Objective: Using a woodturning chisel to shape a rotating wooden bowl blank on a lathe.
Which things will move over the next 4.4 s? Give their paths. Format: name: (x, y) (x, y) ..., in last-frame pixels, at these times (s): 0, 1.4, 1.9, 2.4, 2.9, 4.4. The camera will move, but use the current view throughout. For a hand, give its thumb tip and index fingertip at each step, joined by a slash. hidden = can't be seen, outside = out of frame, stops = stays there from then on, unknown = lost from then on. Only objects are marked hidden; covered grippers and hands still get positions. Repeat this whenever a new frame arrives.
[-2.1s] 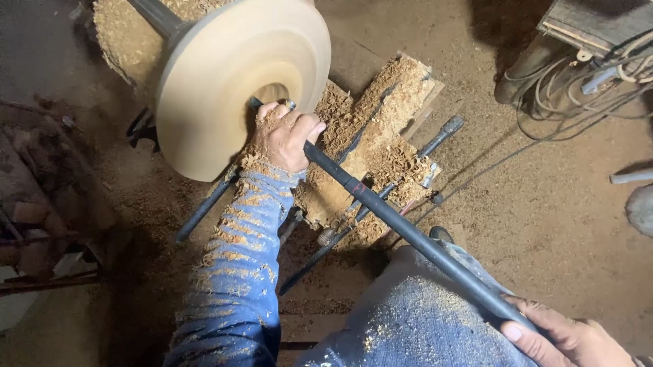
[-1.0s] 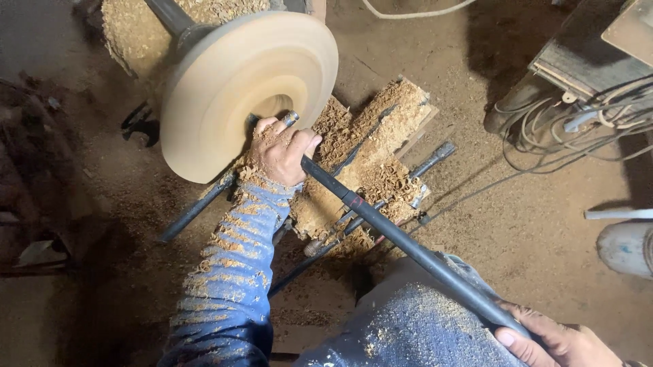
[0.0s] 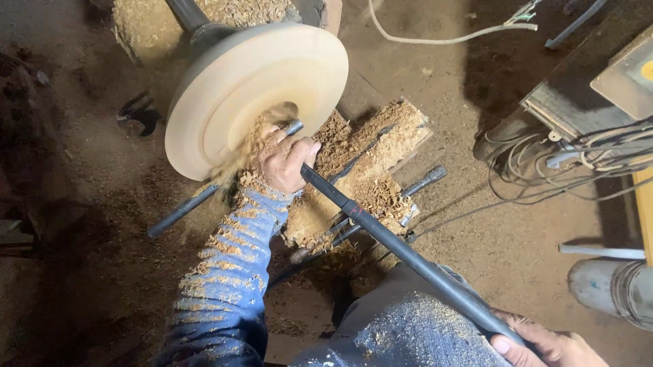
long dark metal woodturning chisel: (393, 243) (381, 328) (391, 291) (383, 269) (381, 256) (374, 260)
left hand: (318, 138)/(309, 148) (305, 247)/(300, 244) (338, 189)/(323, 191) (326, 161)/(317, 160) (321, 150)/(313, 154) (324, 150)/(315, 156)
right hand: (499, 343)/(485, 313) outside outside outside/(452, 350) outside/(452, 340) outside/(436, 351)

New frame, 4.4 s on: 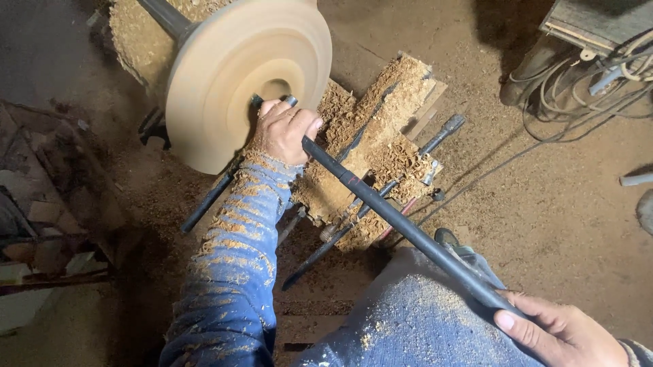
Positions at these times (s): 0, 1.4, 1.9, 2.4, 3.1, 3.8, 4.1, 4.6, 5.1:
left hand: (318, 117)/(312, 125) (326, 134)/(316, 123) (325, 118)/(315, 125) (325, 114)/(313, 123) (323, 113)/(311, 123) (321, 116)/(311, 124) (320, 115)/(307, 126) stops
right hand: (504, 323)/(474, 296) (497, 332)/(480, 298) (512, 322)/(495, 285) (518, 313)/(500, 276) (513, 312)/(496, 277) (514, 311)/(497, 277) (514, 311)/(497, 276) (518, 309)/(499, 274) (520, 305)/(499, 274)

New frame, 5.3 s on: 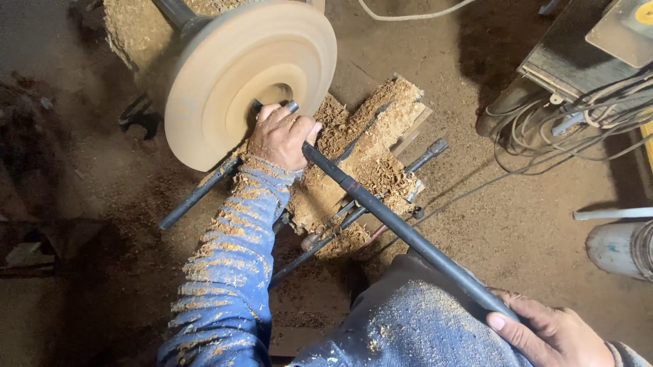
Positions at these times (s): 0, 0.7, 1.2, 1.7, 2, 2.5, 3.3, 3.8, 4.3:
long dark metal woodturning chisel: (389, 218) (384, 226) (381, 227) (383, 222) (384, 223) (384, 220) (386, 222) (376, 233) (372, 233)
left hand: (317, 120)/(307, 132) (320, 128)/(307, 135) (320, 128)/(307, 136) (319, 123)/(308, 136) (320, 123)/(310, 135) (318, 123)/(309, 133) (311, 122)/(307, 137) (312, 130)/(301, 146) (311, 130)/(302, 142)
right hand: (496, 322)/(476, 291) (482, 333)/(468, 302) (477, 336)/(462, 303) (482, 328)/(467, 299) (484, 327)/(467, 297) (488, 325)/(471, 293) (493, 323)/(476, 291) (473, 340)/(458, 309) (469, 345)/(459, 311)

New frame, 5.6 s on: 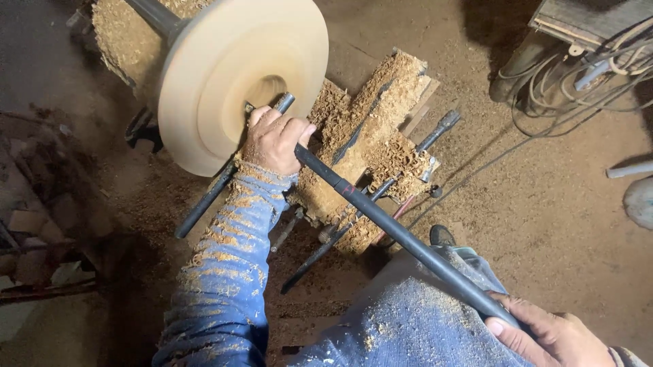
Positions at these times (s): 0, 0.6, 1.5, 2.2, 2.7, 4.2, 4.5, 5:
right hand: (493, 327)/(480, 295) (507, 314)/(492, 285) (499, 326)/(481, 295) (500, 317)/(486, 286) (500, 318)/(484, 285) (500, 313)/(485, 280) (504, 307)/(489, 277) (505, 311)/(489, 282)

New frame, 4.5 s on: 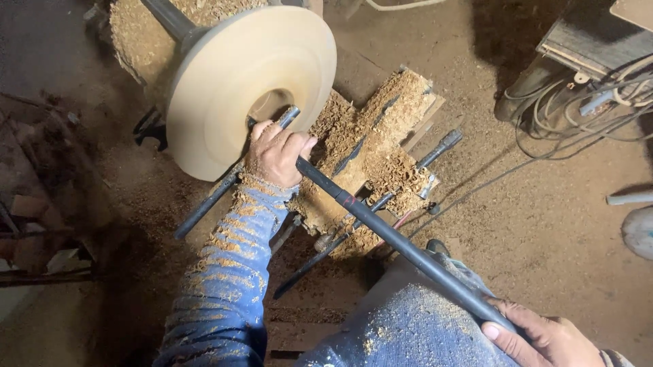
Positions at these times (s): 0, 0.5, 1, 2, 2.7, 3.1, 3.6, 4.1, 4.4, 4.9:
long dark metal woodturning chisel: (385, 231) (385, 234) (380, 233) (382, 233) (388, 231) (391, 227) (387, 225) (399, 242) (394, 245) (389, 237)
left hand: (315, 134)/(305, 146) (318, 137)/(308, 148) (321, 140)/(312, 141) (313, 133)/(307, 148) (322, 140)/(309, 141) (322, 133)/(310, 137) (321, 132)/(309, 140) (330, 150)/(314, 162) (336, 159)/(320, 162) (325, 152)/(307, 160)
right hand: (492, 333)/(480, 301) (492, 337)/(479, 306) (485, 336)/(471, 309) (486, 333)/(470, 302) (491, 319)/(476, 299) (493, 314)/(482, 295) (492, 315)/(478, 294) (496, 333)/(480, 308) (490, 348)/(476, 315) (488, 338)/(470, 308)

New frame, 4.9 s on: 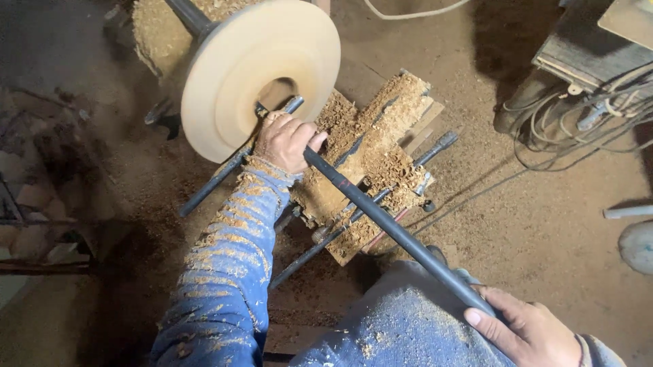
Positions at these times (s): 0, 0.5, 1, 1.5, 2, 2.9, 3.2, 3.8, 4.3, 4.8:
long dark metal woodturning chisel: (382, 218) (379, 213) (379, 215) (377, 219) (376, 218) (372, 221) (369, 220) (399, 237) (399, 230) (401, 226)
left hand: (325, 133)/(308, 143) (322, 126)/(308, 133) (321, 125)/(308, 137) (321, 127)/(310, 134) (325, 126)/(311, 134) (322, 127)/(308, 137) (323, 129)/(313, 137) (326, 134)/(320, 131) (335, 150)/(330, 141) (335, 135)/(318, 133)
right hand: (473, 318)/(458, 292) (474, 315)/(462, 289) (476, 322)/(462, 301) (470, 328)/(457, 300) (470, 329)/(453, 306) (456, 334)/(442, 311) (453, 340)/(436, 315) (500, 356)/(484, 334) (494, 334)/(483, 325) (505, 335)/(494, 323)

